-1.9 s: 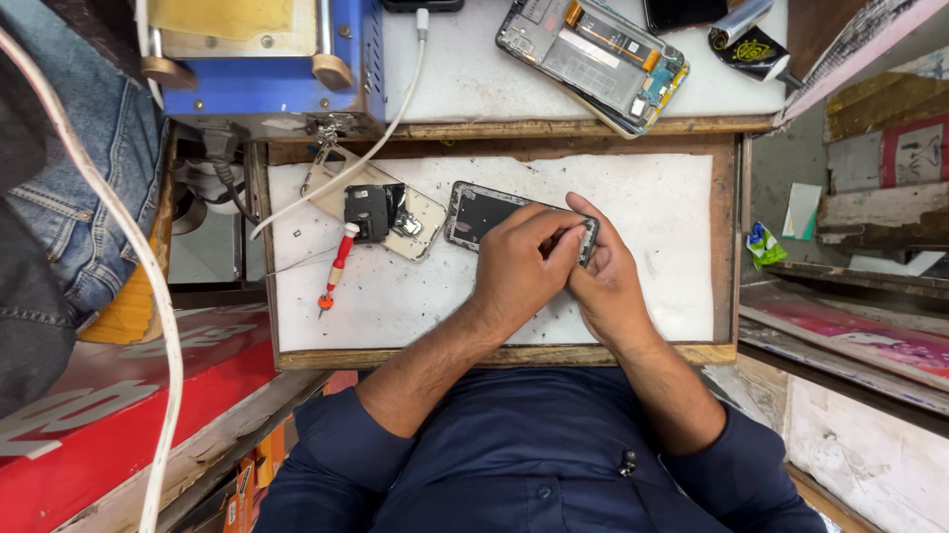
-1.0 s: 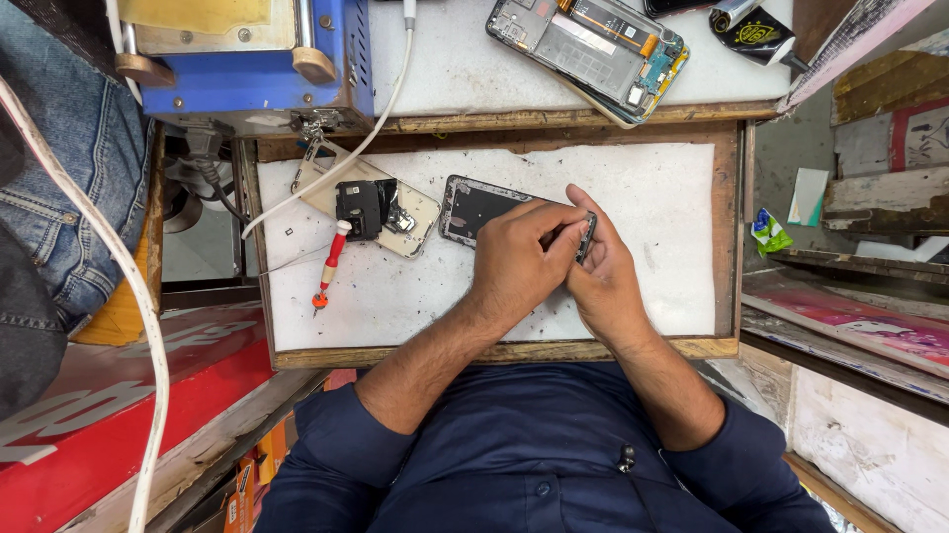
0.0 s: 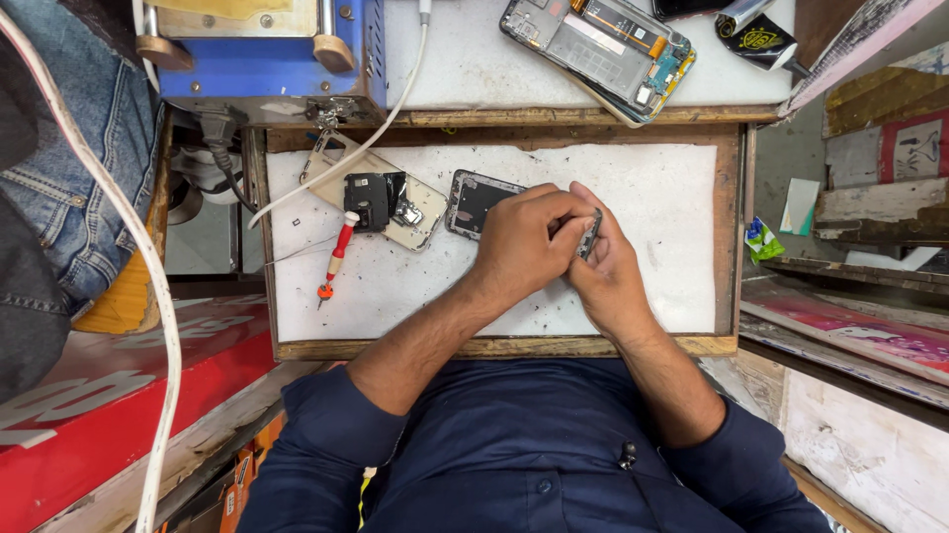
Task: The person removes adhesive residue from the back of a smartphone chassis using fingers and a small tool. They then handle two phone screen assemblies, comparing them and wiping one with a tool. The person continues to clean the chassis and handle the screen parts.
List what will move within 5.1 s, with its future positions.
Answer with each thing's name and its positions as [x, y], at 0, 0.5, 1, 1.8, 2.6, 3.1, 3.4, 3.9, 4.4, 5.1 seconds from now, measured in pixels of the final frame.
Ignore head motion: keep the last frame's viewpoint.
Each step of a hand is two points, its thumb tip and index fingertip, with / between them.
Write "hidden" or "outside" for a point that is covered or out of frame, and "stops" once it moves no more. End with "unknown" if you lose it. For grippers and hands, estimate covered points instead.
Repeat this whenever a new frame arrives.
phone chassis with black pad: [522, 213] [523, 217] [524, 215] [546, 196] [502, 190] [502, 192] [504, 190] [507, 195] stops
small metal scraping blade: hidden hidden hidden [540, 245] [512, 216] [514, 216] [514, 215] [518, 221] [524, 224] [527, 223]
left hand: [584, 220]/[586, 217] [579, 234]/[579, 229] [579, 239]/[577, 234] [535, 251]/[542, 245] [512, 226]/[509, 219] [512, 229]/[509, 218] [514, 229]/[510, 219] [518, 234]/[514, 223] stops
right hand: [566, 253]/[575, 189] [564, 272]/[589, 172] [562, 269]/[594, 172] [581, 266]/[627, 169] [567, 243]/[561, 206] [577, 233]/[554, 219] [561, 246]/[553, 218] [565, 246]/[557, 220] [565, 248]/[562, 218] [565, 252]/[558, 226]

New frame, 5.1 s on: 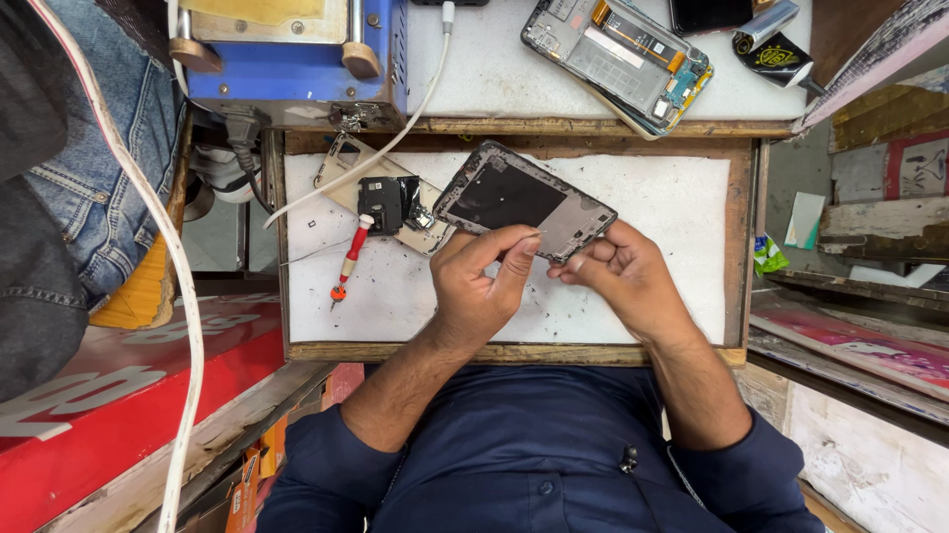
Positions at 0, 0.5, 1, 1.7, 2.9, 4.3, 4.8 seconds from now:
phone chassis with black pad: [525, 203] [528, 203] [529, 201] [535, 205] [540, 220] [515, 189] [531, 210]
small metal scraping blade: [540, 231] [540, 232] [539, 232] hidden hidden [519, 217] [527, 225]
left hand: [537, 243]/[534, 232] [538, 243]/[536, 232] [540, 241]/[537, 230] [544, 245]/[544, 235] [558, 254]/[553, 236] [518, 230]/[524, 219] [538, 255]/[538, 241]
right hand: [575, 260]/[568, 234] [587, 251]/[570, 237] [584, 253]/[568, 248] [589, 247]/[571, 246] [572, 249]/[574, 241] [589, 259]/[570, 268] [584, 260]/[578, 259]

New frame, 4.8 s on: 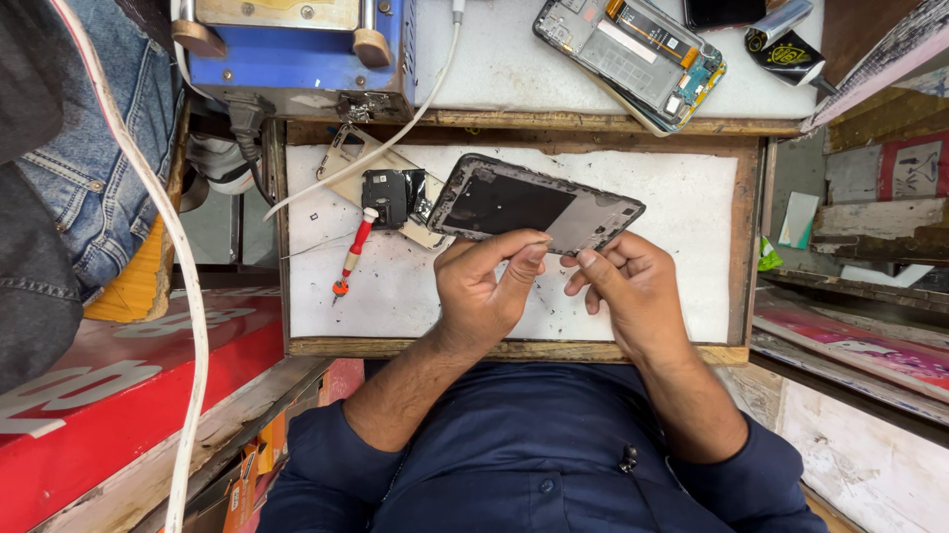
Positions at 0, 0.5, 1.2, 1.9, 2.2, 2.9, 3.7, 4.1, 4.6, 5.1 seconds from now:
phone chassis with black pad: [535, 206] [530, 198] [563, 240] [532, 208] [534, 228] [531, 229] [526, 229] [524, 228] [519, 222] [516, 225]
small metal scraping blade: [532, 220] [540, 229] [538, 228] [536, 227] [545, 241] [535, 239] [526, 234] [525, 234] [520, 225] [516, 227]
left hand: [543, 251]/[544, 237] [537, 240]/[538, 229] [577, 270]/[576, 251] [534, 242]/[539, 236] [537, 255]/[537, 250] [532, 249]/[525, 253] [526, 242]/[520, 249] [526, 240]/[520, 247] [519, 233]/[511, 243] [519, 234]/[512, 242]
right hand: [587, 256]/[581, 256] [596, 258]/[608, 217] [594, 259]/[600, 236] [615, 250]/[607, 218] [602, 268]/[601, 267] [575, 281]/[570, 233] [568, 272]/[556, 240] [570, 274]/[552, 243] [558, 274]/[545, 247] [556, 259]/[547, 261]

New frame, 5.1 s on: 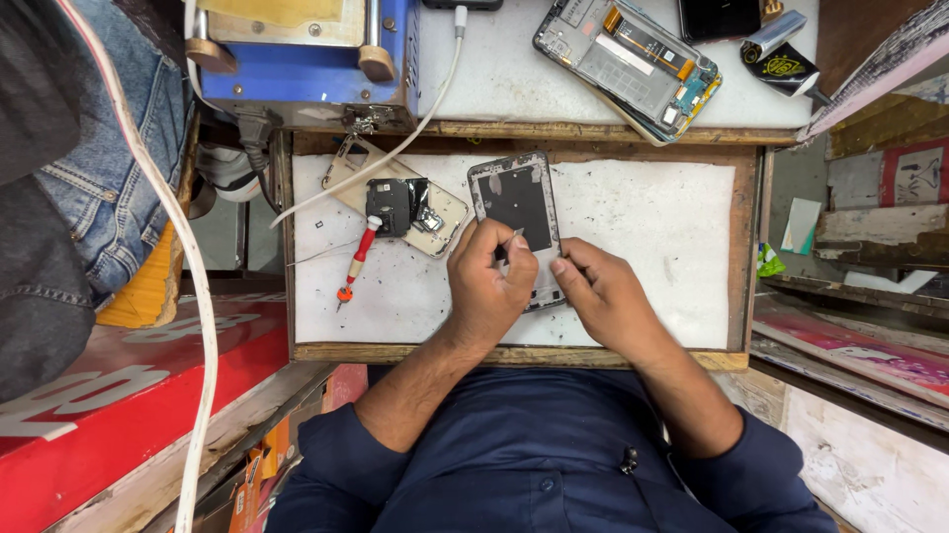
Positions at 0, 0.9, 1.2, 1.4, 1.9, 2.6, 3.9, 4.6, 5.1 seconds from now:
phone chassis with black pad: [517, 232] [528, 230] [521, 228] [526, 230] [526, 230] [542, 233] stops
small metal scraping blade: [517, 234] [532, 236] [522, 231] [529, 233] [527, 230] [544, 244] [542, 248] [533, 236] [541, 241]
left hand: [521, 241]/[513, 249] [535, 245]/[525, 250] [525, 239]/[516, 245] [532, 239]/[523, 245] [530, 239]/[522, 244] [552, 251]/[539, 254] [545, 255]/[534, 260] [537, 246]/[526, 250] [544, 251]/[533, 255]
right hand: [557, 265]/[549, 267] [559, 240]/[563, 264] [560, 276]/[544, 245] [562, 244]/[565, 257] [568, 259]/[555, 228] [577, 221]/[571, 245] [565, 227]/[570, 254] [567, 244]/[557, 241] [568, 223]/[568, 248]

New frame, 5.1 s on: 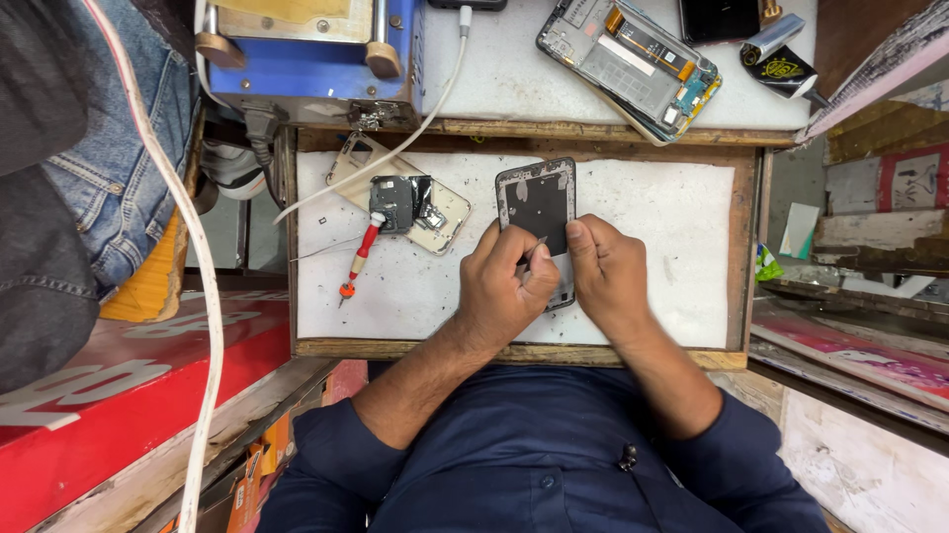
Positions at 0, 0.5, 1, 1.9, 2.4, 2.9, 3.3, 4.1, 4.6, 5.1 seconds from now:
phone chassis with black pad: [537, 232] [536, 232] [559, 224] [536, 234] [558, 228] [556, 225] [541, 224] [563, 247] stops
left hand: [544, 250]/[533, 254] [543, 250]/[532, 253] [554, 256]/[543, 256] [536, 247]/[526, 250] [559, 264]/[546, 261] [554, 260]/[541, 257] [543, 249]/[529, 250] [493, 215]/[503, 193] [530, 212]/[529, 203] [533, 225]/[527, 201]
right hand: [568, 223]/[569, 248] [567, 235]/[565, 242] [571, 249]/[576, 246] [573, 269]/[570, 236] [573, 259]/[579, 239] [572, 257]/[575, 241] [552, 271]/[558, 235] [579, 266]/[580, 233] [569, 280]/[570, 235] [573, 278]/[581, 239]

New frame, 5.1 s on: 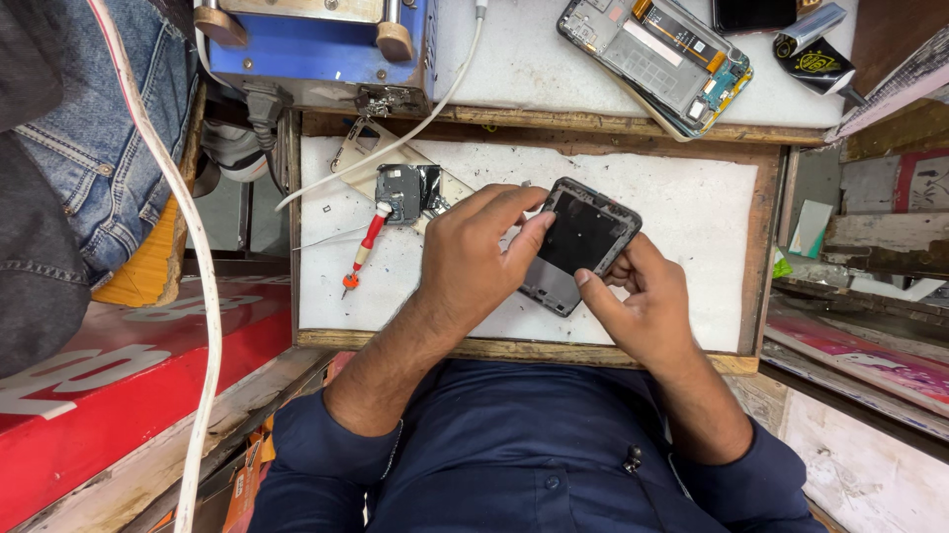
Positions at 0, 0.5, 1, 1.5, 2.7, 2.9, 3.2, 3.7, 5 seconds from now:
phone chassis with black pad: [578, 247] [570, 243] [595, 259] [608, 282] [579, 286] [580, 285] [575, 284] [570, 264] [555, 269]
left hand: [545, 220]/[539, 194] [534, 206]/[528, 209] [503, 232]/[524, 199] [495, 243]/[486, 220] [550, 262]/[570, 237] [553, 260]/[578, 235] [550, 260]/[569, 233] [540, 287]/[554, 269] [561, 281]/[546, 266]
right hand: [582, 274]/[592, 234] [572, 270]/[588, 244] [604, 267]/[597, 217] [610, 279]/[574, 231] [680, 254]/[646, 191] [678, 251]/[648, 194] [661, 250]/[634, 195] [604, 276]/[601, 243] [587, 274]/[582, 265]

